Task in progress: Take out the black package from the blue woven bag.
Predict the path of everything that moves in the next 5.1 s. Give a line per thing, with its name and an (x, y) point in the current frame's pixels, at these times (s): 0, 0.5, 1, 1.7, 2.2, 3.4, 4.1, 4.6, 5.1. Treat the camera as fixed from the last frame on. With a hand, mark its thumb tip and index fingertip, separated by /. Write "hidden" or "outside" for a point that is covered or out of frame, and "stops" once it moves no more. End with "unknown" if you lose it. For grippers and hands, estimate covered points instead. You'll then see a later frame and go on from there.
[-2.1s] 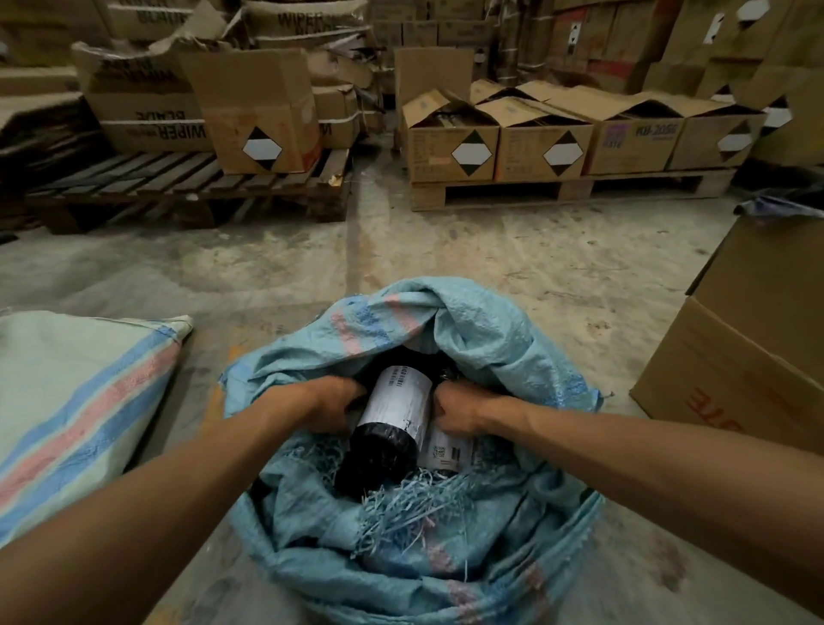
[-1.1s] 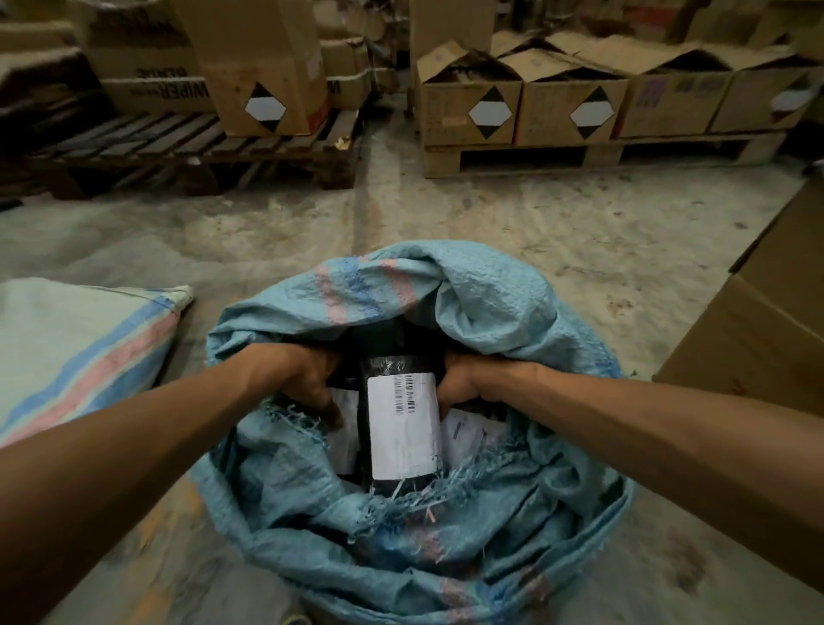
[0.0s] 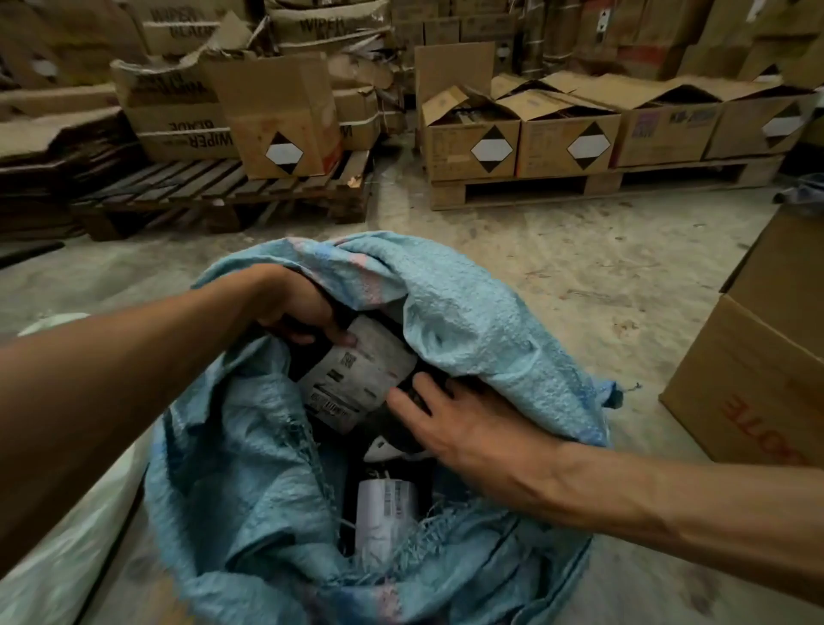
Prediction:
blue woven bag: (373, 438) (423, 451) (392, 476) stops
flat black labeled package: (354, 371) (357, 419) (329, 333) (244, 427) outside outside stops
flat black labeled package: (406, 432) (508, 355) (463, 400) (450, 505) outside outside stops
black cylindrical package: (384, 515) (384, 515) (384, 515) (384, 515) (384, 515) (384, 515) (406, 479) (382, 467) outside
small black wrapped packet: hidden hidden hidden hidden (425, 513) (425, 513) (444, 433) (455, 438) (429, 460)
left hand: (351, 346)/(350, 329) (319, 414)/(362, 371) (260, 293)/(286, 296) (108, 397)/(147, 428) outside outside (428, 498)/(379, 434) (404, 470)/(343, 415) outside/(270, 452)
right hand: (440, 420)/(381, 381) (531, 339)/(493, 292) (434, 359)/(415, 292) (403, 446)/(412, 412) outside outside (444, 447)/(433, 404) (414, 446)/(432, 389) (397, 505)/(438, 391)

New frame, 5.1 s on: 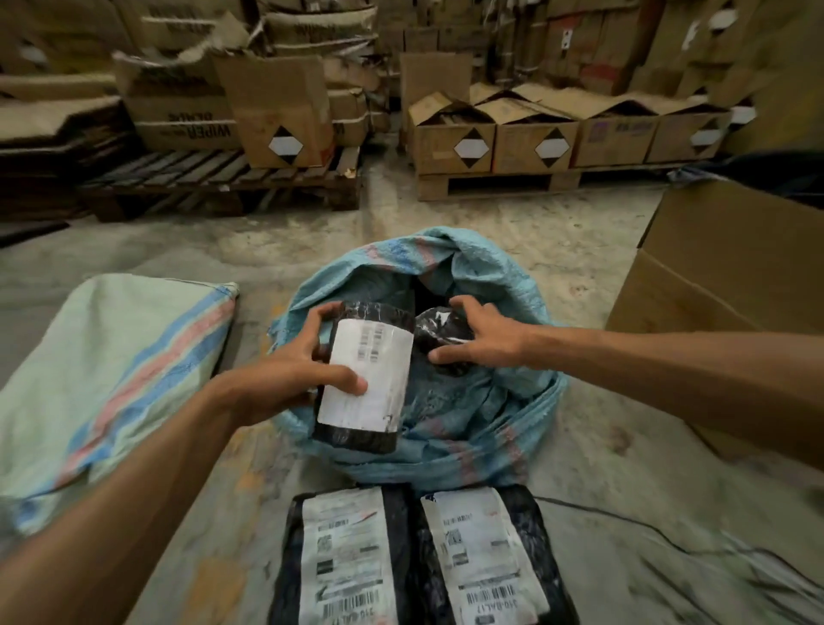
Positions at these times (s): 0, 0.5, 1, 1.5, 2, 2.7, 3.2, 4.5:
black cylindrical package: (366, 376) (254, 494) (231, 569) (229, 582) (235, 595) stops
small black wrapped packet: (444, 335) (416, 518) (399, 535) (399, 543) stops
round black wrapped bundle: (395, 343) (395, 343) (395, 343) (395, 343) (395, 343) (405, 344) (424, 356) (174, 571)
black cylindrical package: (426, 304) (426, 304) (426, 304) (426, 304) (426, 304) (427, 299) (422, 318) outside
left hand: (367, 393)/(359, 307) (227, 569)/(270, 466) outside/(234, 535) (257, 536)/(262, 494) (375, 393)/(380, 380) (405, 369)/(395, 328) (431, 370)/(405, 347) outside/(180, 502)
right hand: (426, 357)/(446, 300) (431, 571)/(389, 452) (426, 598)/(365, 483) (367, 563)/(339, 479) (415, 351)/(417, 355) (413, 292)/(413, 277) (421, 311)/(414, 298) outside

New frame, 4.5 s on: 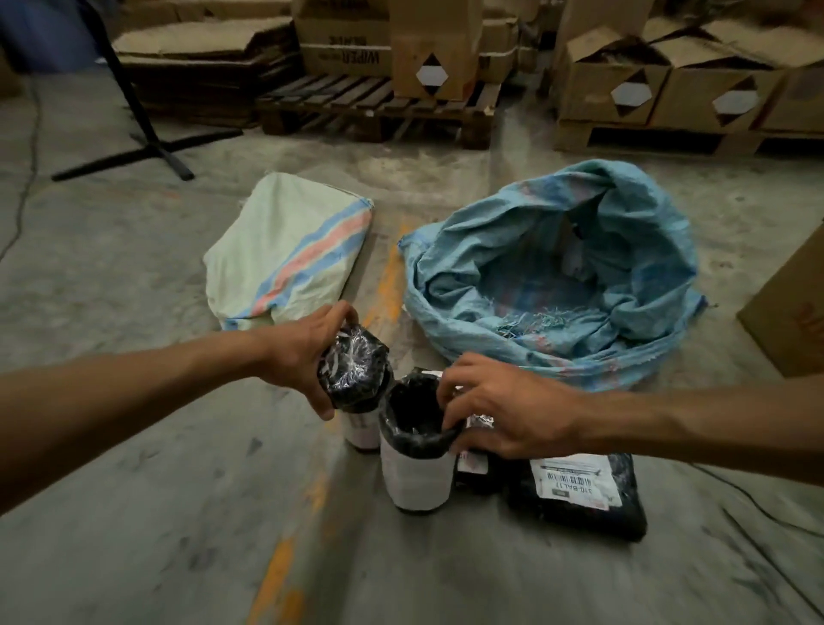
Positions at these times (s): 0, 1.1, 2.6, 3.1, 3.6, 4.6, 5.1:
black cylindrical package: (418, 445) (377, 477) stops
black cylindrical package: hidden hidden (493, 239) (504, 248) (515, 258) (510, 207) (374, 270)
black cylindrical package: hidden hidden (588, 242) (583, 254) (582, 254) (570, 245) (477, 279)
left hand: (335, 419)/(357, 329) (423, 303)/(422, 289) (486, 254)/(486, 209) unknown
right hand: (446, 446)/(442, 435) (484, 328)/(473, 330) (581, 256)/(583, 245) (578, 267)/(580, 238) (570, 264)/(575, 243) (562, 254)/(567, 246) (470, 291)/(478, 275)

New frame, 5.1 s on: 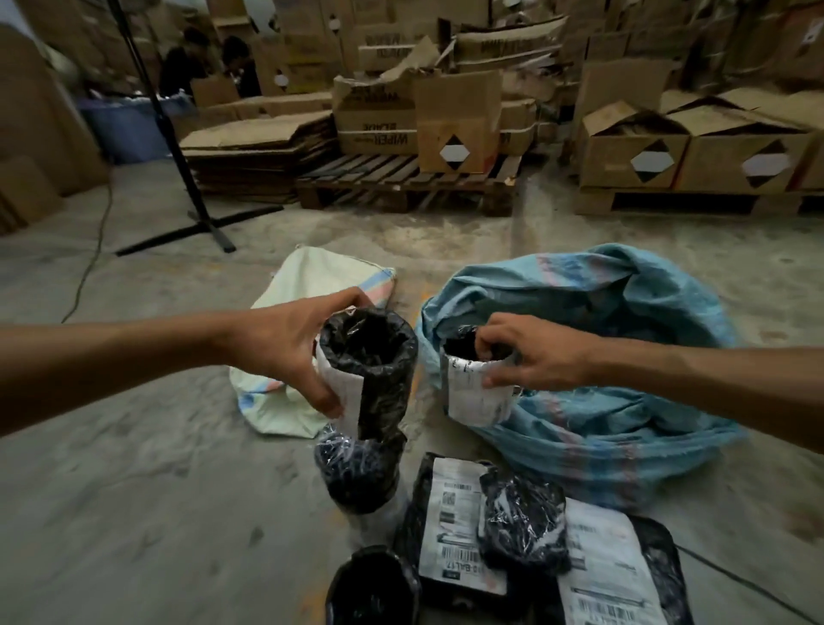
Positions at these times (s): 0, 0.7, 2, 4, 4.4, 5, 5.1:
black cylindrical package: (366, 371) (262, 365) (301, 552) hidden hidden hidden hidden
black cylindrical package: (478, 376) (402, 404) (399, 424) stops
black cylindrical package: hidden hidden hidden hidden hidden (552, 359) (569, 366)
left hand: (343, 413)/(375, 328) (260, 415)/(272, 323) (323, 405)/(329, 409) unknown
right hand: (477, 381)/(485, 362) (409, 412)/(408, 401) (447, 382)/(434, 377) unknown

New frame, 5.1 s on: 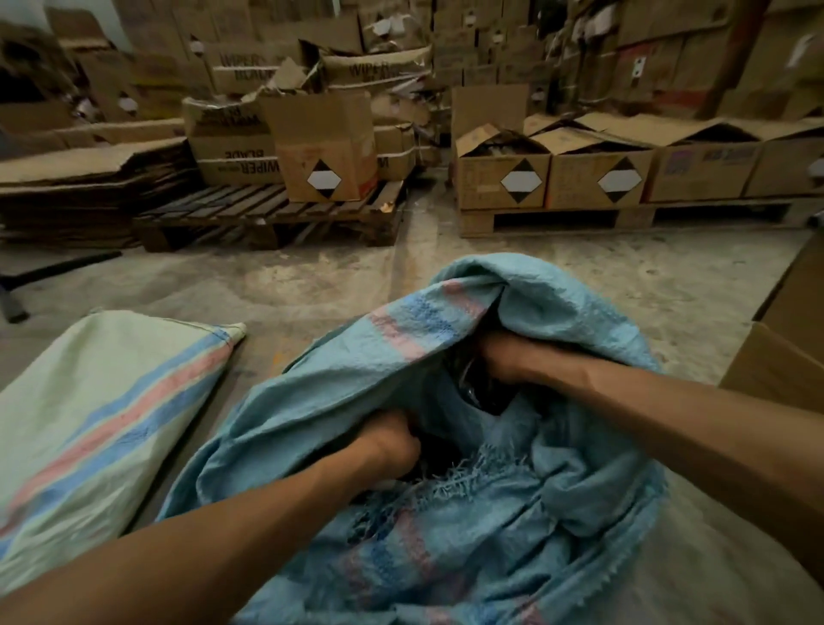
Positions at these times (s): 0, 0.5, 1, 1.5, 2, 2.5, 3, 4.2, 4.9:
blue woven bag: (431, 457) (434, 499) (434, 499) (434, 499) (434, 499) (434, 499) (434, 499) (488, 464) (486, 467)
black cylindrical package: (431, 457) (410, 461) (427, 452) outside outside outside outside hidden hidden
black cylindrical package: (484, 380) (503, 387) (534, 433) outside outside outside outside stops
left hand: (410, 434)/(415, 424) (391, 399)/(429, 402) (419, 370)/(458, 397) outside outside outside outside (439, 491)/(429, 449) (429, 463)/(405, 425)
right hand: (475, 348)/(473, 338) (471, 350)/(470, 345) (590, 410)/(540, 382) outside outside outside outside/(536, 623) (555, 479)/(530, 425) (555, 456)/(578, 431)

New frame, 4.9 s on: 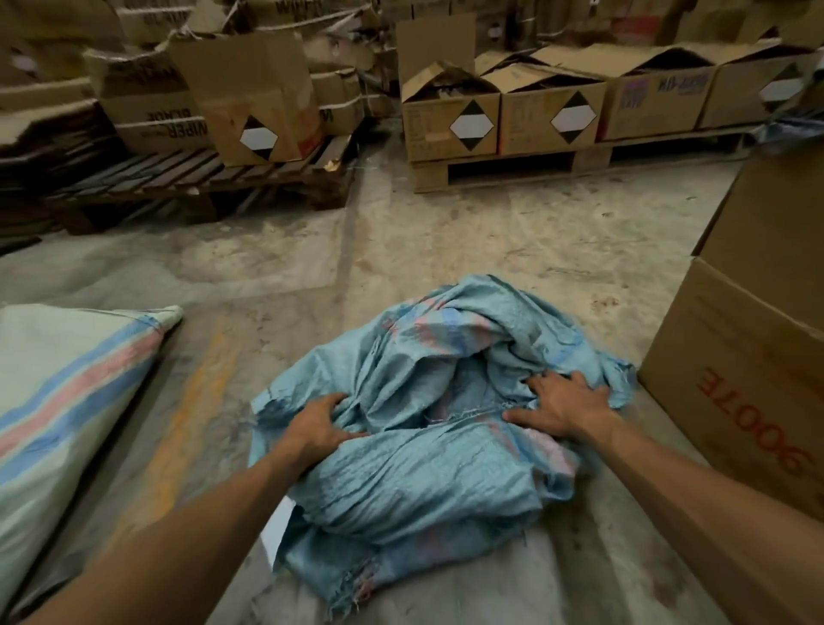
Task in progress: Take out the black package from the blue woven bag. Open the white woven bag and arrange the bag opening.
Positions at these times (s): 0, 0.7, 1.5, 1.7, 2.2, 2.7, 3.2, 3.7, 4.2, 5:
white striped woven bag: (62, 406) (62, 406) (62, 406) (62, 406) (57, 461) outside outside outside outside outside
left hand: (372, 435)/(349, 398) (358, 414)/(338, 368) outside outside outside outside outside outside outside outside
right hand: (499, 413)/(526, 385) (440, 385)/(467, 379) outside outside outside outside outside outside outside outside

